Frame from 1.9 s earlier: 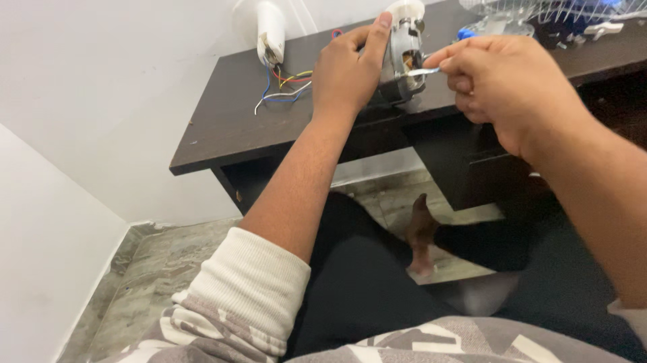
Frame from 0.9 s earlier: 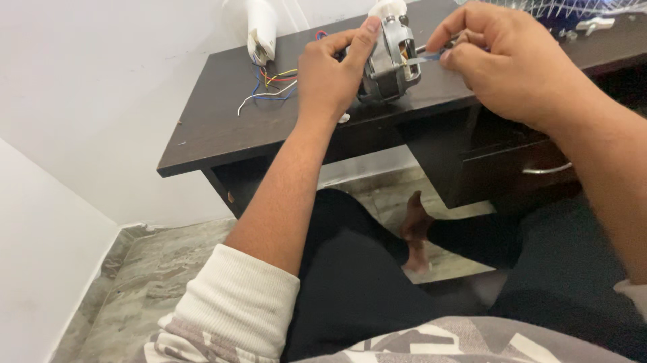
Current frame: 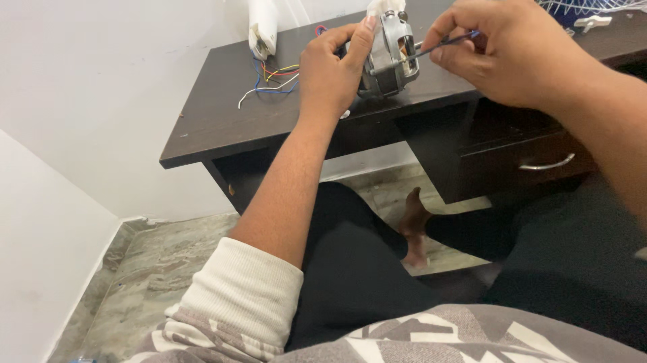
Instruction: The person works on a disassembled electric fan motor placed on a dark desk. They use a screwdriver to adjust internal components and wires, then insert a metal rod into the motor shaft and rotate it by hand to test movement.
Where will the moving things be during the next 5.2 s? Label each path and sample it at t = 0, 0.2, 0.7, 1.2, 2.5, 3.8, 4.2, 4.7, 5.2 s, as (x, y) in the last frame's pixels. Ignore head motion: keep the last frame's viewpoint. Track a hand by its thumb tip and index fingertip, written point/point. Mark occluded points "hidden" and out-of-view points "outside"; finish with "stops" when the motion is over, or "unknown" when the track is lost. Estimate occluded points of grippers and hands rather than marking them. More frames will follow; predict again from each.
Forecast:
thin blue screwdriver: (441, 44) (439, 50) (443, 53) (443, 50) (417, 60) (421, 63) (413, 62) (433, 60) (422, 60)
right hand: (432, 56)/(434, 48) (433, 53)/(433, 47) (433, 62)/(436, 53) (432, 57)/(433, 47) (426, 57)/(431, 61) (417, 70)/(414, 63) (416, 64)/(415, 57) (403, 57)/(403, 74) (407, 74)/(415, 52)

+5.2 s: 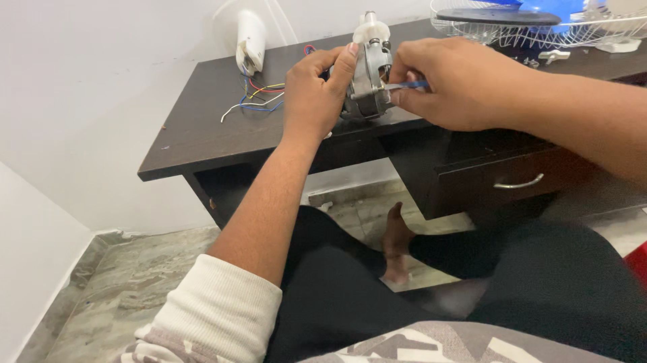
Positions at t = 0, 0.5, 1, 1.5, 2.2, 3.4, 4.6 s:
thin blue screwdriver: (407, 86) (391, 88) (400, 85) (416, 76) (416, 82) (410, 84) (398, 90)
right hand: (393, 98)/(401, 78) (401, 90)/(402, 84) (411, 85)/(409, 77) (426, 82)/(414, 80) (414, 89)/(403, 80) (403, 90)/(407, 81) (403, 95)/(404, 84)

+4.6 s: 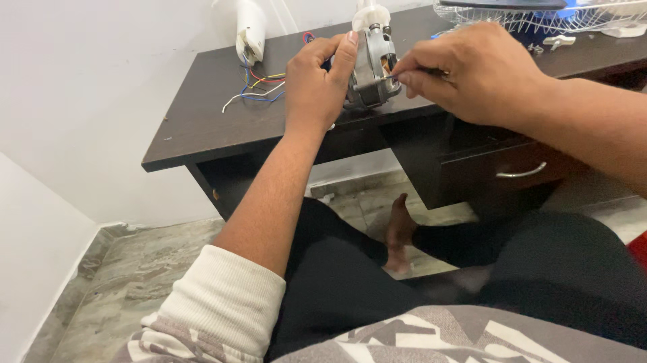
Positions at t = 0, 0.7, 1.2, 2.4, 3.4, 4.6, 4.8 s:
thin blue screwdriver: (398, 76) (399, 76) (409, 78) (402, 75) (420, 66) (397, 71) (391, 70)
right hand: (403, 81)/(404, 70) (413, 64)/(407, 68) (409, 73)/(401, 75) (415, 75)/(404, 71) (405, 76)/(401, 70) (406, 70)/(408, 56) (399, 68)/(402, 60)

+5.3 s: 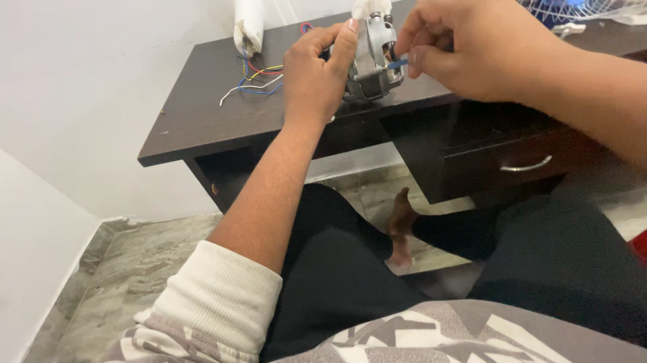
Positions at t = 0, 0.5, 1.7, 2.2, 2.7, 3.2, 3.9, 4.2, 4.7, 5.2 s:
thin blue screwdriver: (403, 63) (403, 66) (404, 69) (407, 68) (411, 64) (411, 65) (401, 70) (401, 71) (403, 68) (421, 59)
right hand: (409, 54)/(407, 47) (414, 68)/(417, 59) (411, 70)/(408, 65) (425, 59)/(417, 64) (418, 54)/(410, 63) (420, 48)/(412, 64) (409, 68)/(410, 62) (405, 58)/(404, 72) (409, 66)/(410, 66) (405, 69)/(407, 65)

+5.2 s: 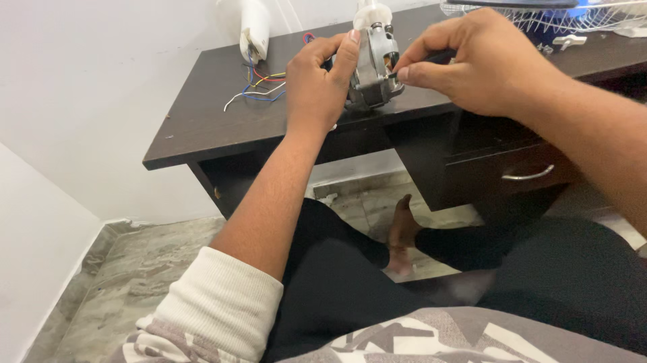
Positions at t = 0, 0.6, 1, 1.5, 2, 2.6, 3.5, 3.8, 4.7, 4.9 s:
thin blue screwdriver: (419, 65) (401, 76) (425, 71) (398, 75) (392, 77) (420, 71) (418, 77) (423, 77) hidden hidden
left hand: (357, 37)/(354, 36) (359, 36)/(355, 38) (357, 38)/(352, 38) (355, 36)/(352, 36) (354, 37)/(351, 36) (356, 37)/(351, 37) (358, 41)/(349, 36) (356, 42)/(348, 37) (361, 34)/(345, 59) (367, 40)/(342, 38)
right hand: (403, 74)/(405, 70) (409, 74)/(407, 74) (406, 81)/(406, 71) (402, 72)/(406, 67) (396, 75)/(402, 76) (411, 79)/(412, 72) (386, 74)/(385, 90) (394, 77)/(390, 91) (457, 45)/(460, 50) outside/(434, 19)

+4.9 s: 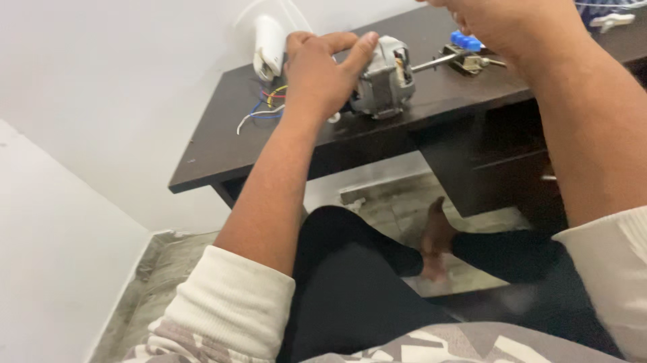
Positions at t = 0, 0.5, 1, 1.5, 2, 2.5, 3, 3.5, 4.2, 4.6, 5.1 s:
gray metal fan motor: (379, 77) (388, 67) (388, 72) (391, 65) (388, 65) (388, 65) (387, 64) (390, 65) stops
thin blue screwdriver: hidden (425, 56) (425, 44) (433, 50) (433, 55) (423, 62) (422, 58) (414, 71) (406, 93) (402, 92) (415, 96)
left hand: (376, 43)/(353, 42) (419, 78)/(380, 16) (410, 98)/(381, 28) (402, 108)/(378, 38) (403, 107)/(379, 37) (402, 108)/(380, 37) (402, 109)/(378, 37) (402, 110)/(379, 29) (401, 113)/(386, 27) (402, 108)/(385, 27) (402, 107)/(381, 27)
right hand: outside/(444, 14) (431, 54)/(433, 47) (430, 43)/(430, 43) (438, 52)/(434, 48) (424, 59)/(423, 52) (424, 66)/(421, 57) (424, 63)/(423, 55) (422, 75)/(421, 66) (411, 89)/(411, 101) (410, 89)/(411, 86) (430, 85)/(409, 93)

